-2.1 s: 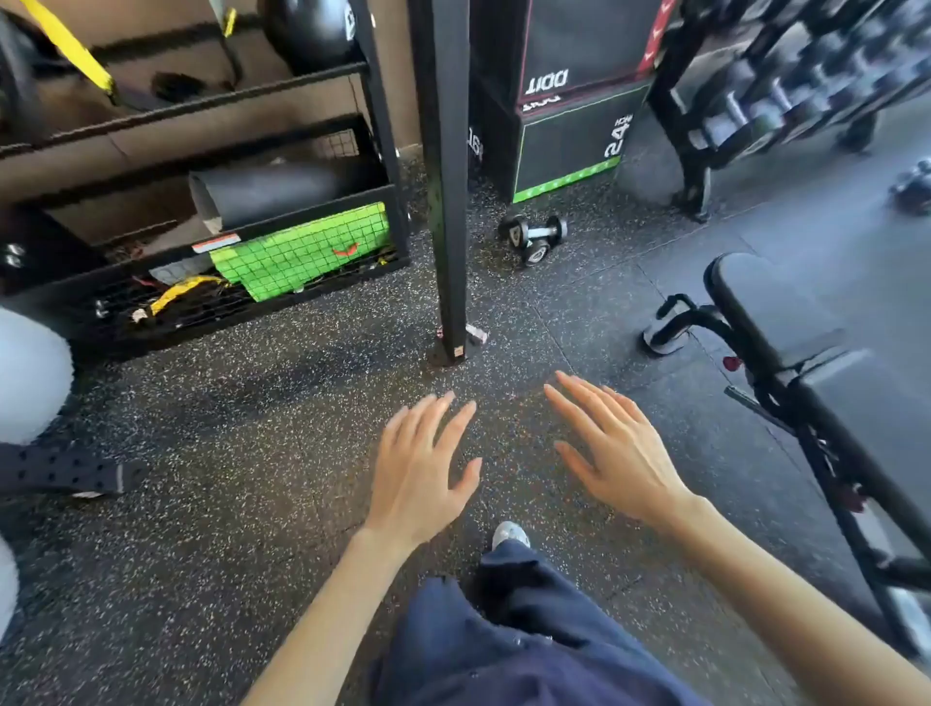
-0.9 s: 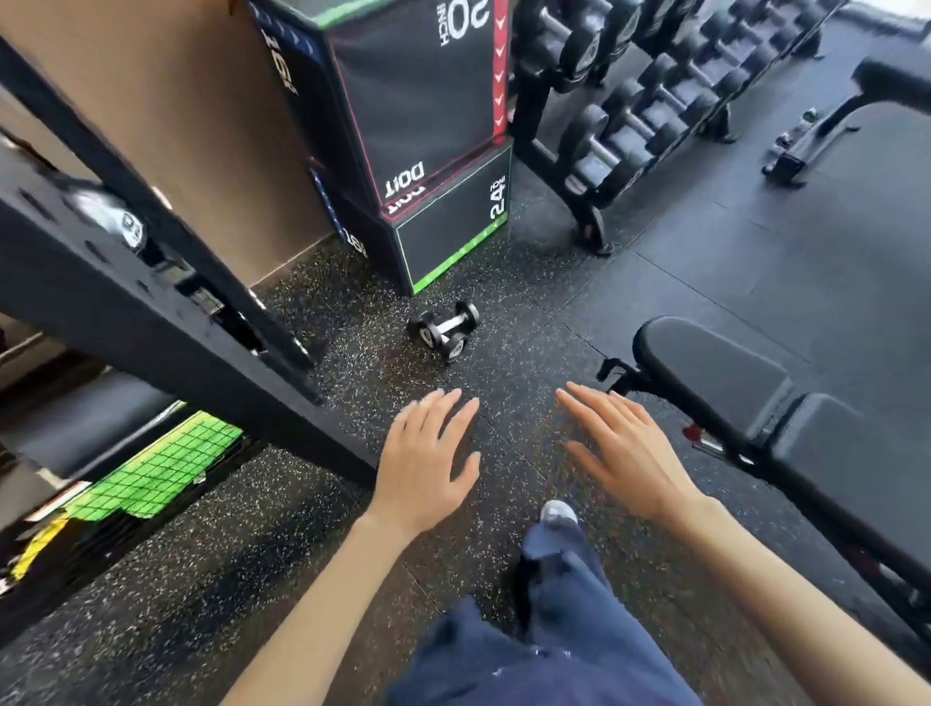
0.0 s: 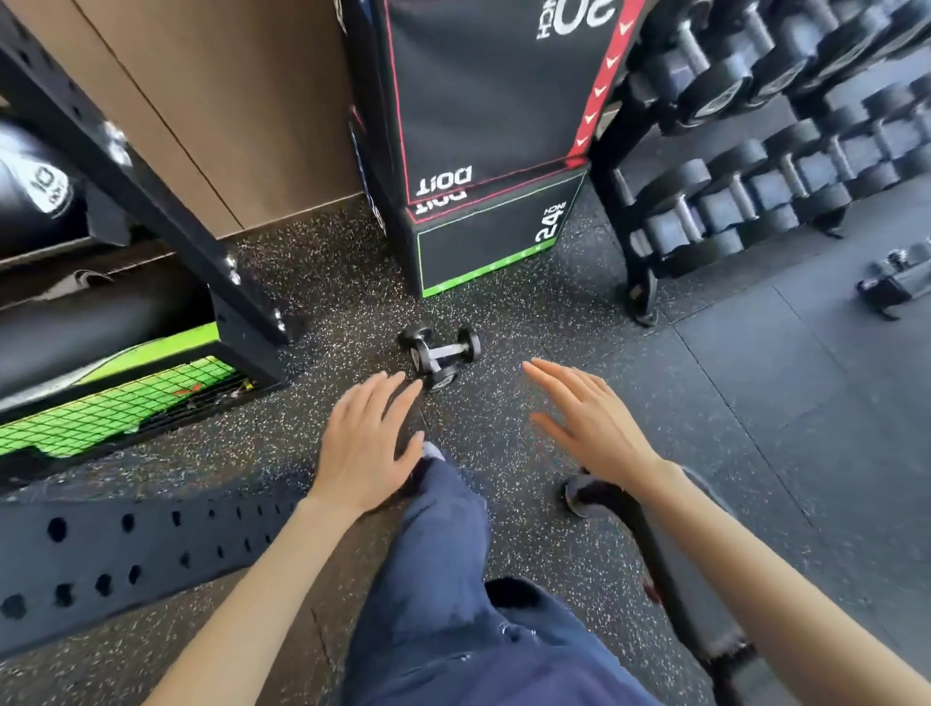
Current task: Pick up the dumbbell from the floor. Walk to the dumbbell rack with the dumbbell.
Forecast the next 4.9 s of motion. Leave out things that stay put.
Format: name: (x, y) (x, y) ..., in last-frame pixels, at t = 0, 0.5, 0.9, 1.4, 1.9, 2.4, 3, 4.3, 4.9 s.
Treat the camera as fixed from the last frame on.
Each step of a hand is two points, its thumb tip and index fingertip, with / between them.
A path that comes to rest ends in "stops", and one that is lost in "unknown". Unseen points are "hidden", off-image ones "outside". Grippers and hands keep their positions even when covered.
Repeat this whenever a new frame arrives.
small black dumbbell with chrome handle: (447, 351) (447, 351) (447, 351) (447, 351) (446, 349) (466, 348) (579, 300) (906, 325) outside
left hand: (417, 430)/(409, 389) (393, 305)/(382, 288) (419, 324)/(408, 316) (423, 344)/(412, 330) (418, 349)/(408, 335) (430, 359)/(421, 348) (479, 306)/(470, 291) (809, 220)/(820, 209) (895, 176)/(902, 173)
right hand: (532, 415)/(526, 367) (470, 276)/(459, 243) (460, 301)/(451, 282) (446, 346)/(438, 334) (434, 357)/(434, 349) (449, 352)/(450, 344) (544, 292)/(553, 284) (886, 276)/(893, 293) outside

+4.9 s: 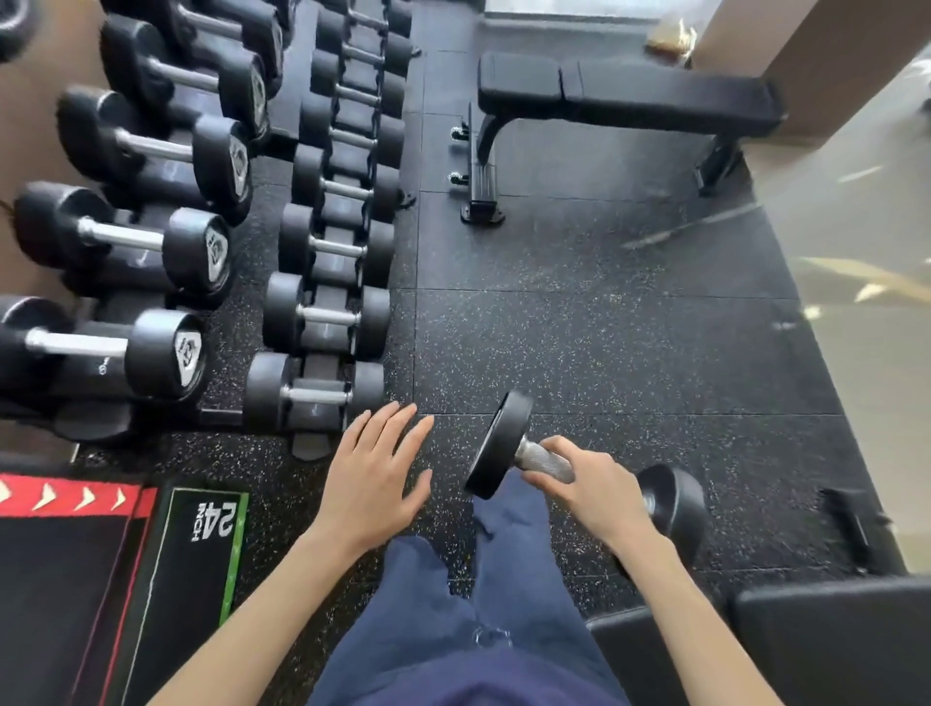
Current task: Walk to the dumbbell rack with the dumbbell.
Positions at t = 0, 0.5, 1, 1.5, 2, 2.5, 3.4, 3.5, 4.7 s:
small black dumbbell with chrome handle: (585, 477) (692, 234) (655, 155) (585, 9) outside outside outside outside outside
left hand: (425, 470)/(422, 424) (524, 285)/(508, 257) (516, 213)/(499, 196) (476, 95)/(463, 81) (469, 48)/(458, 41) outside outside outside outside
right hand: (522, 470)/(539, 447) (613, 278)/(620, 267) (589, 218)/(594, 218) (540, 90)/(548, 93) (522, 59)/(526, 63) outside outside outside outside

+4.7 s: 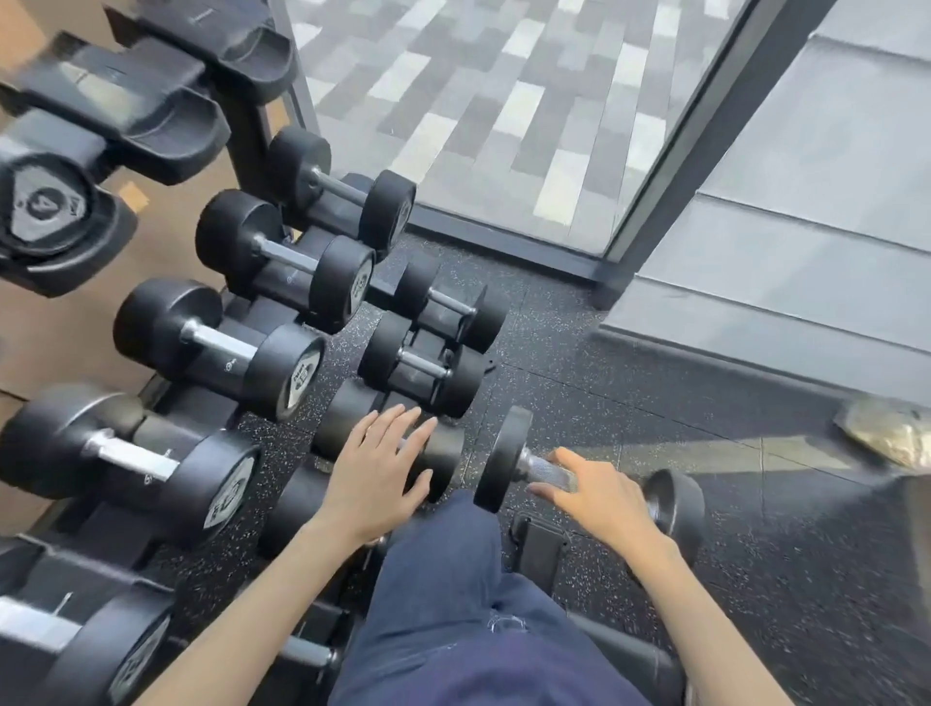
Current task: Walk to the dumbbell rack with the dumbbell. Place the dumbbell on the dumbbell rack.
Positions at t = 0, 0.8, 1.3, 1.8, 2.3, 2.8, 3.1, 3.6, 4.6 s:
small black dumbbell with chrome handle: (588, 486) (609, 278) (591, 201) (584, 107) (550, 42) outside outside outside outside
left hand: (424, 472)/(424, 429) (480, 255)/(479, 236) (479, 206)/(472, 190) (509, 151)/(487, 140) (500, 100)/(469, 97) (419, 66)/(385, 70) (375, 52)/(343, 63) (322, 18)/(296, 38) (234, 69)/(221, 96)
right hand: (526, 481)/(546, 457) (562, 275)/(575, 269) (547, 207)/(555, 205) (556, 120)/(548, 118) (535, 61)/(515, 58) (432, 18)/(407, 21) outside/(346, 3) outside (152, 35)/(124, 48)

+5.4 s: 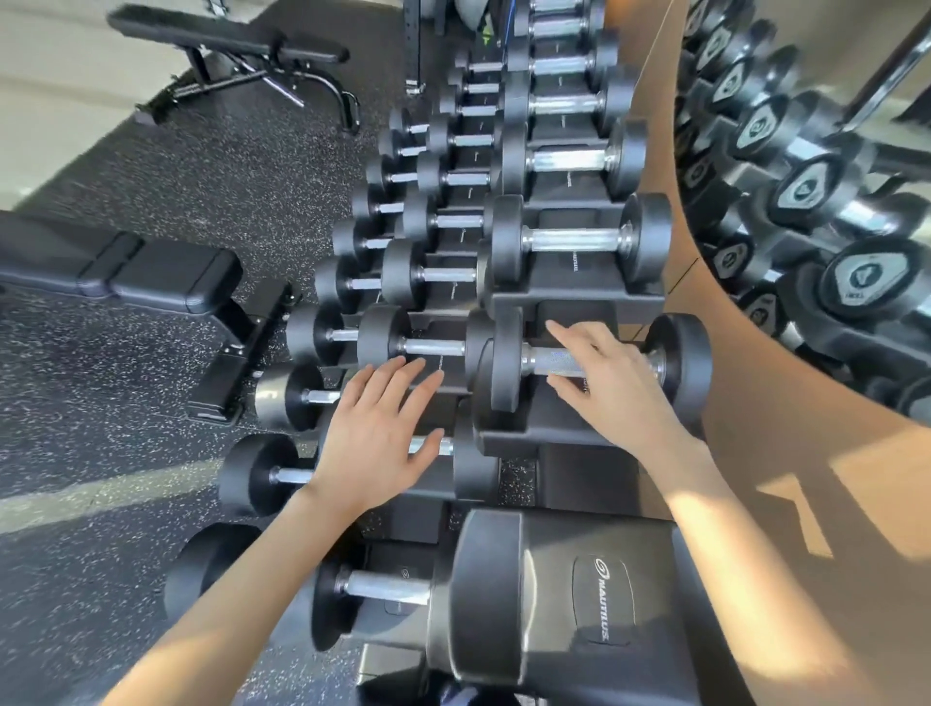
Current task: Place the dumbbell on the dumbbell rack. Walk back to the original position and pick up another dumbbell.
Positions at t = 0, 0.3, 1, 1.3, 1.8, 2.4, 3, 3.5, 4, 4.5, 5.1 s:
left hand: (436, 426)/(427, 381) (361, 534)/(340, 467) outside outside outside outside outside outside outside (32, 146)/(55, 137) (130, 106)/(146, 99)
right hand: (553, 377)/(554, 324) (468, 467)/(466, 390) outside/(271, 648) outside/(200, 669) outside outside outside outside outside (77, 151)/(114, 154) (173, 110)/(195, 107)

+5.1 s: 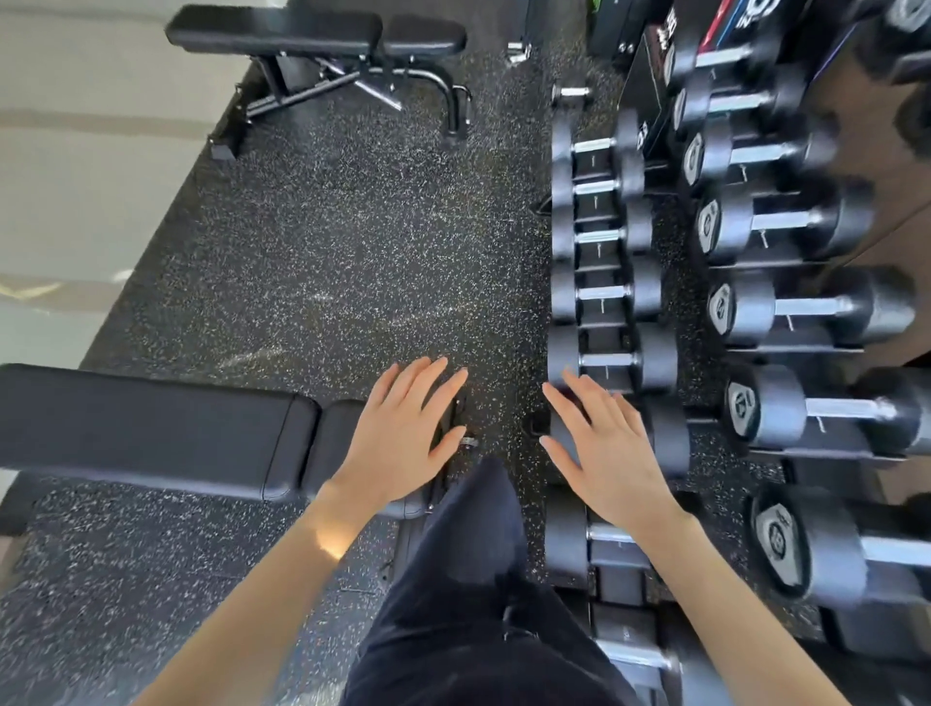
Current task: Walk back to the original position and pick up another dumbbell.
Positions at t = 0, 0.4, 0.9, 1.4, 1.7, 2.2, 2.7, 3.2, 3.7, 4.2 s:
left hand: (457, 424)/(454, 378) (469, 308)/(465, 281) (480, 171)/(476, 153) (492, 103)/(486, 92) (503, 28)/(496, 21) (510, 5)/(505, 1) outside outside outside outside
right hand: (548, 437)/(552, 394) (559, 300)/(562, 274) (537, 151)/(539, 134) (540, 97)/(539, 91) (545, 31)/(544, 20) outside outside outside outside outside

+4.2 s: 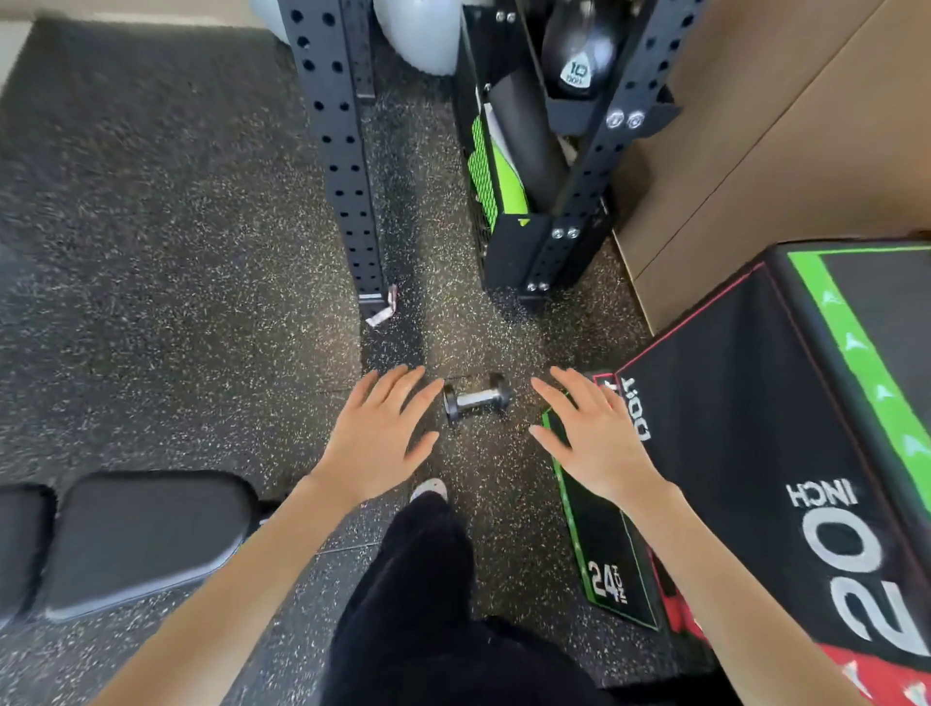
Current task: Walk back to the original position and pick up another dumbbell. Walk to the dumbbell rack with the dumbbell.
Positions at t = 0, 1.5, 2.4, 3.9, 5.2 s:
small black dumbbell with chrome handle: (477, 397) (477, 397) (477, 396) (434, 315) outside
left hand: (433, 430)/(429, 389) (447, 379)/(440, 366) (450, 401)/(443, 387) (402, 448)/(356, 451) outside
right hand: (535, 425)/(539, 390) (480, 373)/(472, 358) (460, 403)/(458, 396) (419, 357)/(398, 344) outside

